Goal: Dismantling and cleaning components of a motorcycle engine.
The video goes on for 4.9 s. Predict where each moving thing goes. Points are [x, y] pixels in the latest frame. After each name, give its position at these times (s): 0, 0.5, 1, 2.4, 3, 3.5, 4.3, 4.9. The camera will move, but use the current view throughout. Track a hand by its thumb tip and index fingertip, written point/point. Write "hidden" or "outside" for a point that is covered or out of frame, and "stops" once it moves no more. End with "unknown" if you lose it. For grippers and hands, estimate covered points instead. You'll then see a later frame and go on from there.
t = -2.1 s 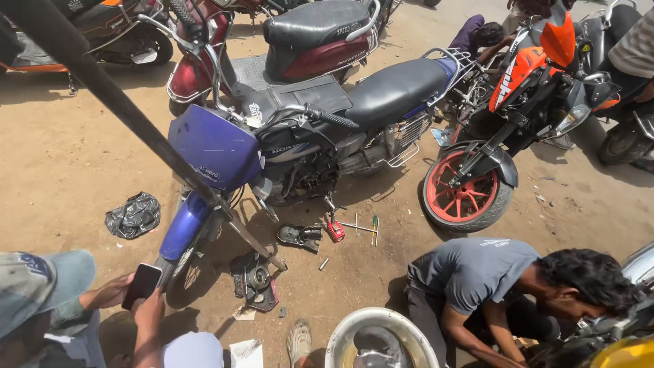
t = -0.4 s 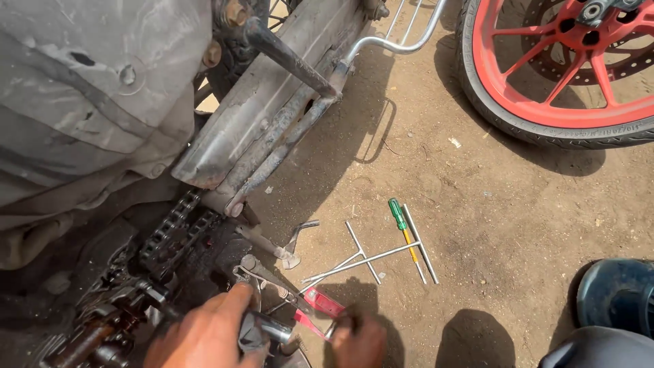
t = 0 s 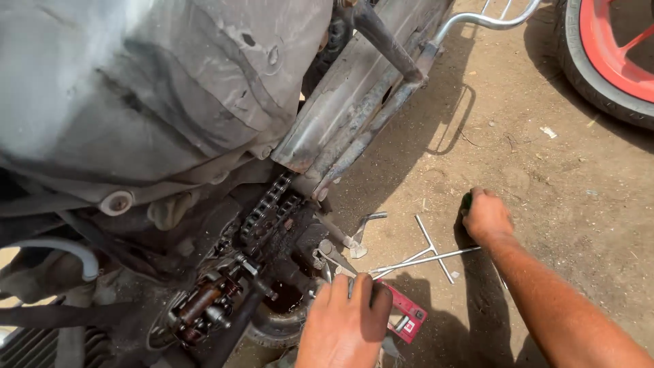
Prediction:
green and yellow screwdriver: [467, 202] [408, 190] [318, 221] [310, 229] [311, 232] [309, 231] [307, 247] [319, 267]
dark grey rag: [379, 298] hidden hidden [370, 355] [371, 357] [369, 353] hidden hidden
left hand: [366, 320]/[367, 296] [373, 319]/[368, 302] [374, 286]/[365, 283] [380, 337]/[377, 316] [381, 347]/[378, 320] [382, 343]/[372, 324] [359, 328]/[349, 314] unknown
right hand: [462, 210]/[470, 195] [452, 174]/[459, 158] [358, 203]/[357, 196] [356, 196]/[345, 209] [355, 203]/[347, 213] [356, 201]/[349, 210] [358, 229]/[354, 230] unknown

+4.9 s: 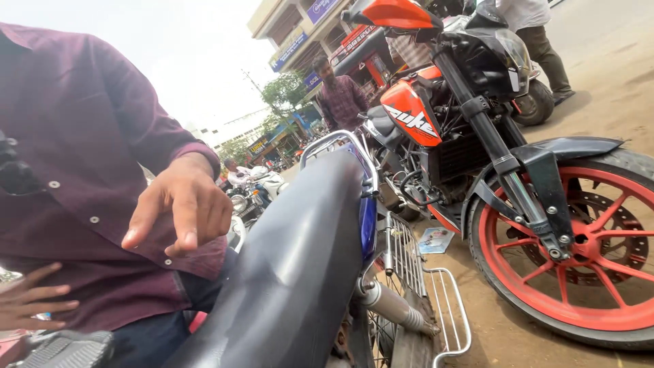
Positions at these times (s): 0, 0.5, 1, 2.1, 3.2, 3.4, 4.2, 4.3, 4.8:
left hand: [59, 306]/[52, 303] outside outside outside outside outside outside outside outside

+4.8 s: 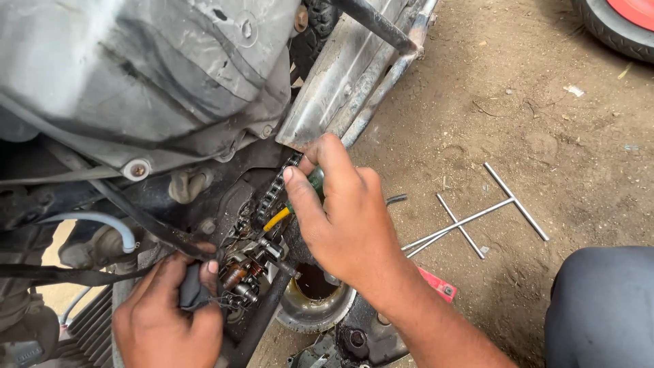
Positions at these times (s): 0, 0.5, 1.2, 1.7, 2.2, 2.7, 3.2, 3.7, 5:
green and yellow screwdriver: [283, 214] [275, 240] [267, 224] [261, 213] [262, 198] [257, 178] [265, 214] [330, 317] [291, 262]
round stator plate with copper coils: [241, 276] [241, 276] [241, 276] [241, 276] [241, 276] [241, 276] [241, 276] [241, 276] [236, 292]
dark grey rag: [194, 288] [196, 299] [202, 287] [202, 291] [202, 289] [201, 296] [187, 304] outside [260, 329]
left hand: [209, 272]/[200, 246] [204, 277]/[204, 254] [211, 275]/[208, 249] [211, 275]/[210, 249] [211, 273]/[210, 249] [208, 282]/[210, 254] [200, 284]/[194, 262] [258, 356]/[231, 339] [232, 330]/[217, 318]
right hand: [296, 181]/[313, 182] [284, 198]/[302, 196] [251, 220]/[265, 209] [253, 173]/[271, 167] [243, 165]/[269, 147] [236, 159]/[260, 157] [263, 176]/[274, 170] [264, 262]/[278, 257] [274, 257]/[277, 253]

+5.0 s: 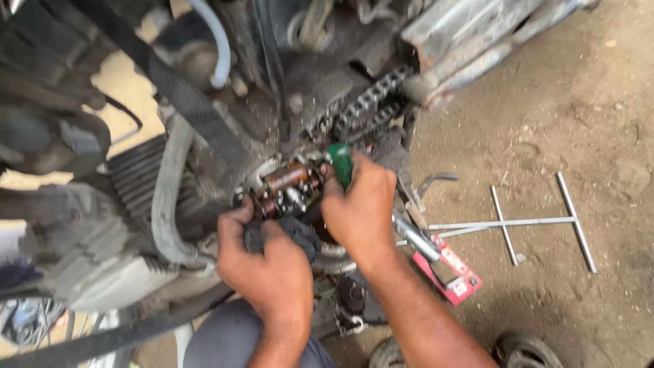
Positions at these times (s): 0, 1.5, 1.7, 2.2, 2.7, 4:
green and yellow screwdriver: [346, 182] [352, 202] [350, 192] [361, 185] [404, 225] [429, 223]
round stator plate with copper coils: [286, 187] [297, 221] [290, 204] [300, 200] [335, 218] [385, 183]
dark grey rag: [291, 237] [294, 279] [296, 266] [299, 271] [297, 310] [420, 303]
left hand: [263, 227]/[251, 209] [271, 247]/[269, 241] [273, 232]/[267, 221] [280, 257]/[269, 243] [304, 289]/[296, 270] [421, 308]/[391, 206]
right hand: [330, 169]/[335, 167] [340, 191]/[338, 180] [343, 167]/[347, 160] [348, 181]/[351, 164] [369, 194]/[350, 186] [382, 198]/[360, 178]

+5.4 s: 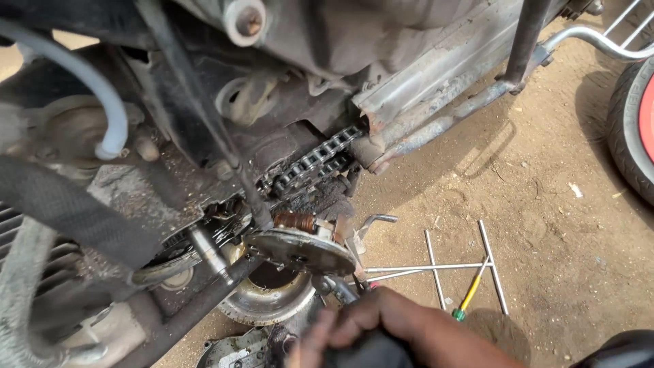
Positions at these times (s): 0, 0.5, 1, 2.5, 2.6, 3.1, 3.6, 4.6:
round stator plate with copper coils: [301, 245] [301, 245] [291, 267] [292, 274] [292, 274] [286, 276] [293, 262] [293, 262]
dark grey rag: [370, 351] [374, 323] hidden outside outside outside outside outside
right hand: [375, 367]/[345, 347] [367, 323]/[370, 325] [290, 249]/[293, 245] [365, 277]/[374, 262] [391, 282]/[397, 273] [317, 294]/[328, 276] [458, 307]/[450, 285] outside

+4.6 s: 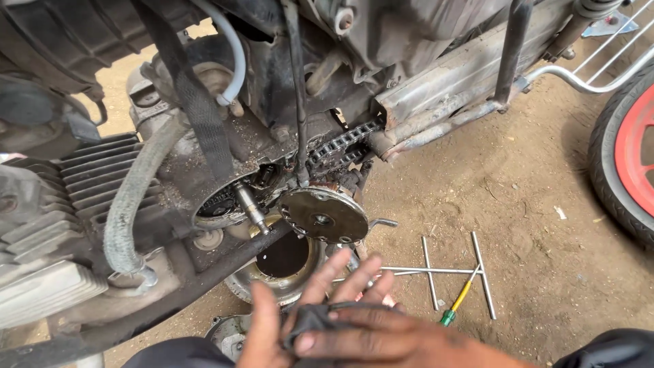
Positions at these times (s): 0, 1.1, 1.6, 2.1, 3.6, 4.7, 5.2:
green and yellow screwdriver: [461, 297] [461, 297] [457, 295] [442, 293] [429, 238] [379, 277] [403, 248]
round stator plate with copper coils: [322, 214] [322, 214] [322, 214] [322, 214] [322, 214] [334, 215] [337, 214]
dark grey rag: [327, 329] [397, 364] hidden hidden [345, 276] [286, 224] [289, 225]
left hand: [255, 285]/[349, 257] [394, 348]/[394, 342] unknown
right hand: [367, 361]/[337, 337] [452, 246]/[452, 242] [441, 313]/[453, 314] [441, 307]/[449, 318] [444, 265]/[438, 261] [402, 330]/[404, 297] [420, 295]/[411, 270]

